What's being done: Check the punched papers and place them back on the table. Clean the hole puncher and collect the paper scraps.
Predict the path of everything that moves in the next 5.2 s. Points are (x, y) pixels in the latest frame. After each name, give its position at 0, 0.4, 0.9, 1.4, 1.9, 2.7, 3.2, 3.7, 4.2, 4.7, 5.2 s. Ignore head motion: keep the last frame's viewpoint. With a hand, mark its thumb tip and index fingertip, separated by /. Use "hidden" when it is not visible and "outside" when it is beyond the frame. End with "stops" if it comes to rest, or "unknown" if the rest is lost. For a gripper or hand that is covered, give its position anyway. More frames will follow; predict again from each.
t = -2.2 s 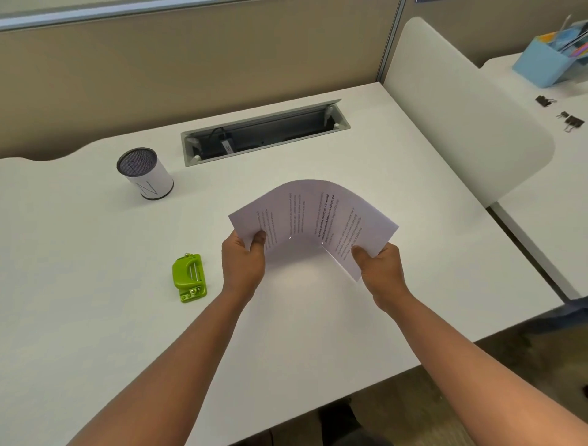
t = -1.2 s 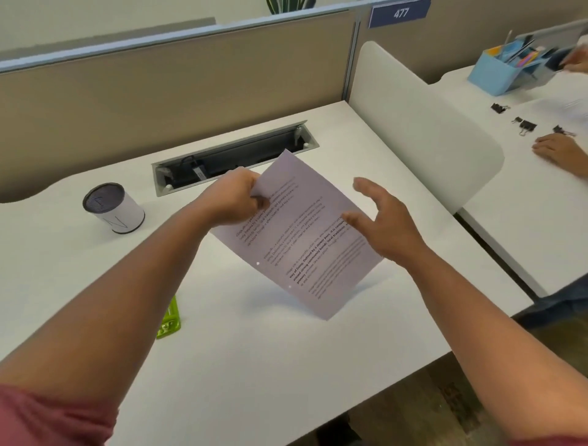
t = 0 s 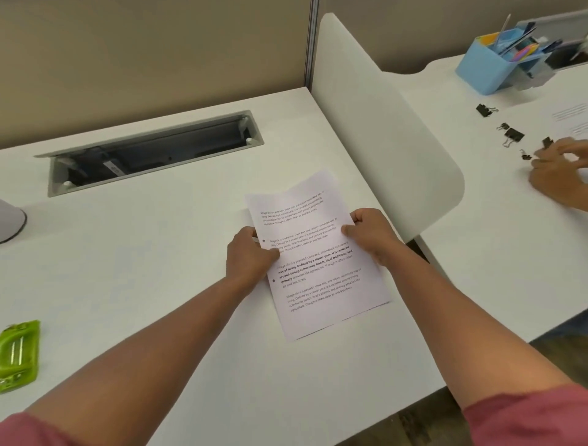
punched printed papers: (314, 253) (316, 257) (313, 260) (313, 260) (329, 249) stops
green hole puncher: (17, 356) (17, 356) (17, 356) (17, 356) (17, 356) (13, 357) (20, 354) (12, 357) outside outside outside
left hand: (276, 252)/(265, 238) (281, 249)/(258, 226) (282, 250)/(262, 225) (278, 247)/(257, 219) (162, 280)/(157, 260) outside (5, 351)/outside outside outside outside outside
right hand: (345, 230)/(346, 232) (347, 230)/(349, 223) (318, 248)/(325, 215) (315, 248)/(324, 216) (182, 289)/(187, 246) (1, 397)/(14, 318) outside/(10, 311) outside outside outside outside

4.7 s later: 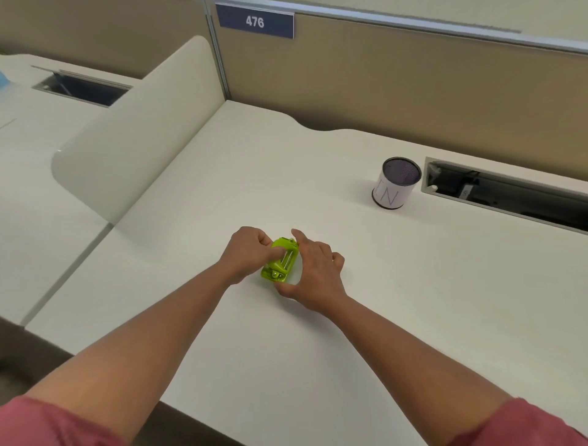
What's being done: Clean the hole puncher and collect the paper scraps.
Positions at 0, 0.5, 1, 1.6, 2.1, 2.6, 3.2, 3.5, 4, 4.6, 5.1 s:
green hole puncher: (280, 260) (262, 254) stops
left hand: (281, 252)/(265, 256) (264, 248)/(252, 251) (269, 236)/(254, 231) (354, 274)/(351, 262) (354, 275)/(350, 258) stops
right hand: (273, 282)/(293, 230) (255, 274)/(279, 226) (277, 278)/(287, 239) (412, 311)/(400, 305) (404, 326)/(392, 319) (409, 324)/(402, 329) (418, 323)/(404, 319) (424, 315)/(414, 318) (407, 322)/(401, 330) (404, 322)/(401, 329) (411, 325)/(407, 331)

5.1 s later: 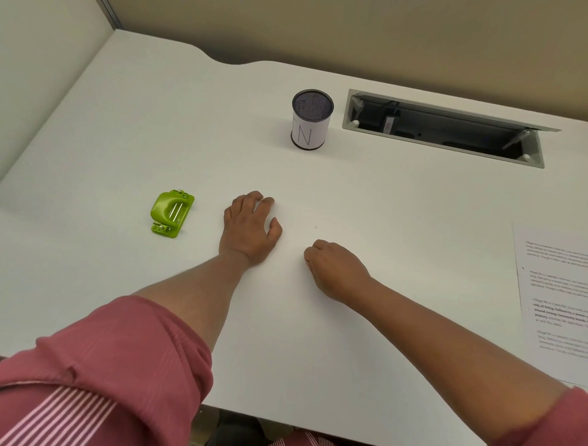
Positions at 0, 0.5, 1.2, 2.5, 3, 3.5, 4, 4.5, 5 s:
left hand: (272, 222)/(267, 204) (272, 222)/(267, 204) (272, 222)/(268, 204) (263, 200)/(262, 185) (262, 196)/(261, 178) stops
right hand: (325, 264)/(320, 269) (324, 254)/(317, 257) (321, 259)/(317, 266) (329, 142)/(328, 152) (325, 99)/(318, 107) (325, 95)/(318, 96) (323, 209)/(321, 214) (323, 223)/(328, 230) (319, 194)/(320, 201)

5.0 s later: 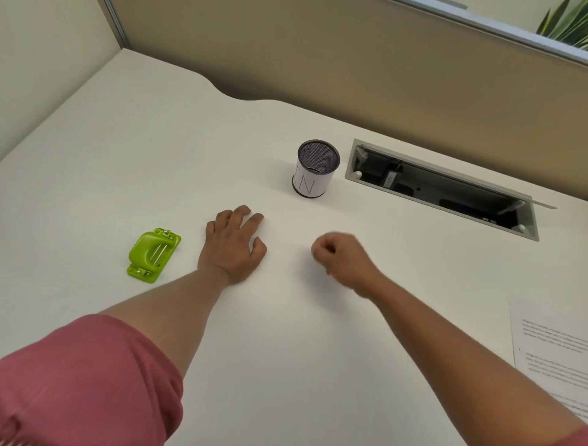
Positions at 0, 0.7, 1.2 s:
right hand: (317, 252)/(317, 260) (329, 153)/(325, 161) (337, 161)/(331, 157)

